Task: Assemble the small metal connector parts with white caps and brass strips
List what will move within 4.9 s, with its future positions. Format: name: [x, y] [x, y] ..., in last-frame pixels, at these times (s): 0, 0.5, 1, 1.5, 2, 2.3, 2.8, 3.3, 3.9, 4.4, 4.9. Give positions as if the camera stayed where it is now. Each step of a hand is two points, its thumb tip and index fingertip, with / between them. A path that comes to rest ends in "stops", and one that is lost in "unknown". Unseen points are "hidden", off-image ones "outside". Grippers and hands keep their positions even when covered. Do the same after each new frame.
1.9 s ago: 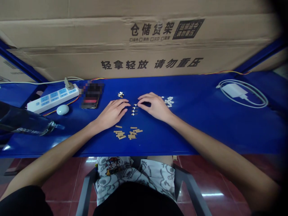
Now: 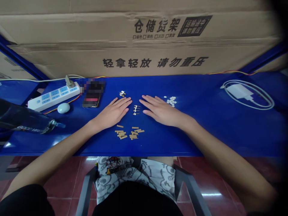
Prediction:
brass strip with white cap fitted: [136, 107] [136, 107] [135, 107] [130, 103] [124, 99] [121, 96] [121, 96] [121, 96] hidden hidden hidden
brass strip with white cap fitted: [136, 110] [136, 110] [135, 110] [123, 103] [119, 97] [120, 99] [120, 99] [120, 99] hidden hidden hidden
brass strip with white cap fitted: [135, 114] [135, 114] [134, 114] [122, 107] [119, 101] [119, 101] [119, 101] [119, 101] hidden hidden hidden
flat brass strip: [120, 126] [120, 126] [120, 126] [120, 126] [120, 126] [120, 126] [121, 126] [125, 121] [128, 110] [131, 107] [133, 107]
small white cap: [165, 97] [165, 97] [165, 97] [165, 97] [165, 97] [165, 97] [164, 97] [159, 98] [135, 112] [135, 108] [136, 109]
left hand: [128, 109]/[134, 102] [128, 109]/[133, 102] [122, 101]/[125, 100] [114, 93]/[118, 92] [117, 95]/[120, 95] [125, 118]/[125, 119] [122, 127]/[121, 126] [123, 124]/[124, 121] [129, 110]/[127, 111] [132, 110]/[127, 105] [133, 110]/[128, 105]
right hand: [144, 113]/[138, 101] [143, 110]/[138, 102] [137, 113]/[132, 113] [125, 106]/[121, 108] [124, 99]/[118, 98] [158, 92]/[154, 90] [167, 95]/[167, 95] [159, 97]/[159, 98] [137, 113]/[134, 114] [136, 109]/[134, 109] [137, 111]/[136, 107]

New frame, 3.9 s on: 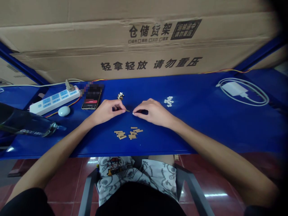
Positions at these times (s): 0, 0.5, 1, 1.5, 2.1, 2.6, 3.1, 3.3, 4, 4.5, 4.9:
flat brass strip: [127, 110] [129, 108] [131, 108] [131, 108] [133, 111] [134, 114] stops
flat brass strip: hidden hidden hidden hidden hidden hidden [118, 132] [118, 132] [118, 132] [118, 132] [121, 122]
flat brass strip: hidden hidden hidden hidden hidden hidden hidden hidden [120, 133] [120, 133] [124, 121]
left hand: [127, 111]/[126, 112] [130, 111]/[126, 106] [131, 110]/[126, 106] [132, 110]/[128, 107] [129, 112]/[130, 111] [128, 113]/[133, 108] [128, 113]/[134, 108] [128, 114]/[133, 108] [128, 114]/[134, 108] [121, 131]/[132, 110] [125, 120]/[128, 113]
right hand: [135, 113]/[133, 114] [134, 110]/[132, 109] [135, 111]/[134, 107] [134, 109]/[133, 108] [135, 111]/[134, 112] [135, 114]/[135, 115] [139, 109]/[133, 102] [139, 109]/[133, 101] [139, 110]/[133, 102] [140, 110]/[133, 102] [146, 100]/[140, 99]

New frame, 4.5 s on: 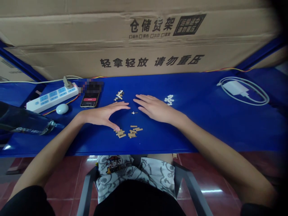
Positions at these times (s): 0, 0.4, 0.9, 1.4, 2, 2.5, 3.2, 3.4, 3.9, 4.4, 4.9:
flat brass strip: [117, 130] [121, 120] [124, 119] [124, 115] [130, 111] [131, 109] [131, 105] [133, 105] [133, 105] [134, 108] [132, 111]
small white cap: hidden hidden hidden [165, 99] [158, 100] [158, 99] [134, 106] [137, 105] [134, 106] [134, 107] [132, 111]
flat brass strip: [120, 131] [123, 119] [126, 121] stops
left hand: [120, 129]/[132, 108] [124, 118]/[128, 111] [123, 118]/[121, 118] [124, 115]/[122, 116] [127, 112]/[128, 110] [127, 111]/[130, 111] [130, 105]/[128, 103] [130, 105]/[128, 104] [132, 108]/[129, 103] [134, 113]/[132, 102] [132, 113]/[134, 106]
right hand: [139, 108]/[133, 100] [146, 98]/[140, 97] [168, 98]/[167, 96] [168, 99]/[166, 100] [163, 99]/[159, 100] [162, 97]/[159, 99] [134, 110]/[135, 105] [134, 110]/[137, 104] [135, 111]/[139, 107] [135, 110]/[135, 106] [135, 113]/[131, 112]

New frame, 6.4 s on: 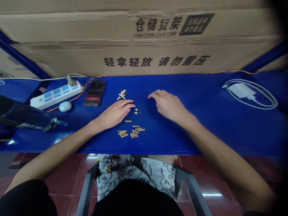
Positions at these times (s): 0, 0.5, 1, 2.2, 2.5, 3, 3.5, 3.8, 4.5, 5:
flat brass strip: [129, 121] [129, 121] [129, 121] [128, 121] [129, 122] [134, 110] [134, 109] stops
small white cap: hidden hidden hidden hidden [167, 98] [148, 104] [137, 109] stops
left hand: [129, 110]/[135, 106] [130, 110]/[135, 104] [130, 110]/[135, 103] [126, 124]/[125, 120] [126, 122]/[125, 121] [132, 110]/[131, 109] [133, 109]/[131, 107] stops
right hand: [159, 101]/[149, 99] [144, 103]/[138, 95] [141, 106]/[138, 95] [169, 92]/[169, 97] [168, 98]/[168, 98] [149, 103]/[151, 105] [137, 110]/[137, 107] stops

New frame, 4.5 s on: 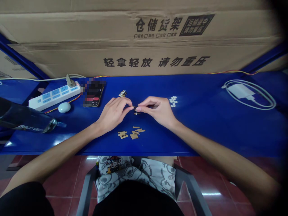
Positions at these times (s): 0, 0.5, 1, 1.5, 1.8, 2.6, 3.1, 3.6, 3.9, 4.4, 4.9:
left hand: [133, 107]/[131, 106] [133, 109]/[131, 107] [134, 110]/[132, 108] [129, 110]/[135, 106] [129, 110]/[135, 105] [130, 110]/[135, 103] [130, 110]/[135, 103] [130, 110]/[135, 104] [130, 110]/[135, 104] [127, 130]/[136, 106] [128, 126]/[136, 106]
right hand: [137, 109]/[139, 108] [136, 111]/[138, 109] [136, 109]/[136, 109] [141, 107]/[140, 108] [140, 108]/[140, 108] [143, 107]/[139, 98] stops

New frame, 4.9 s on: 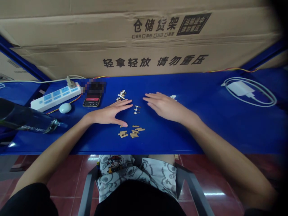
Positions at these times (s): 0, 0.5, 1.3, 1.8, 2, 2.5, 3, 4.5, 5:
flat brass strip: [123, 126] [125, 117] [127, 116] [135, 111] [134, 110] [135, 109] [135, 106] [135, 108] [135, 108]
small white cap: hidden [170, 99] [157, 98] [139, 112] [138, 112] [139, 111] [139, 106] [136, 108] [136, 108]
left hand: [127, 125]/[135, 105] [125, 122]/[125, 116] [127, 115]/[126, 115] [133, 111]/[132, 109] [133, 110]/[131, 108] [133, 109]/[131, 106] [132, 105]/[130, 104] [135, 112]/[132, 106] [135, 111]/[131, 106]
right hand: [149, 103]/[143, 98] [170, 93]/[171, 96] [158, 98]/[157, 99] [139, 114]/[139, 112] [139, 114]/[139, 112] [140, 114]/[139, 110] [140, 108]/[139, 106] [140, 111]/[135, 112] [138, 110]/[135, 111]

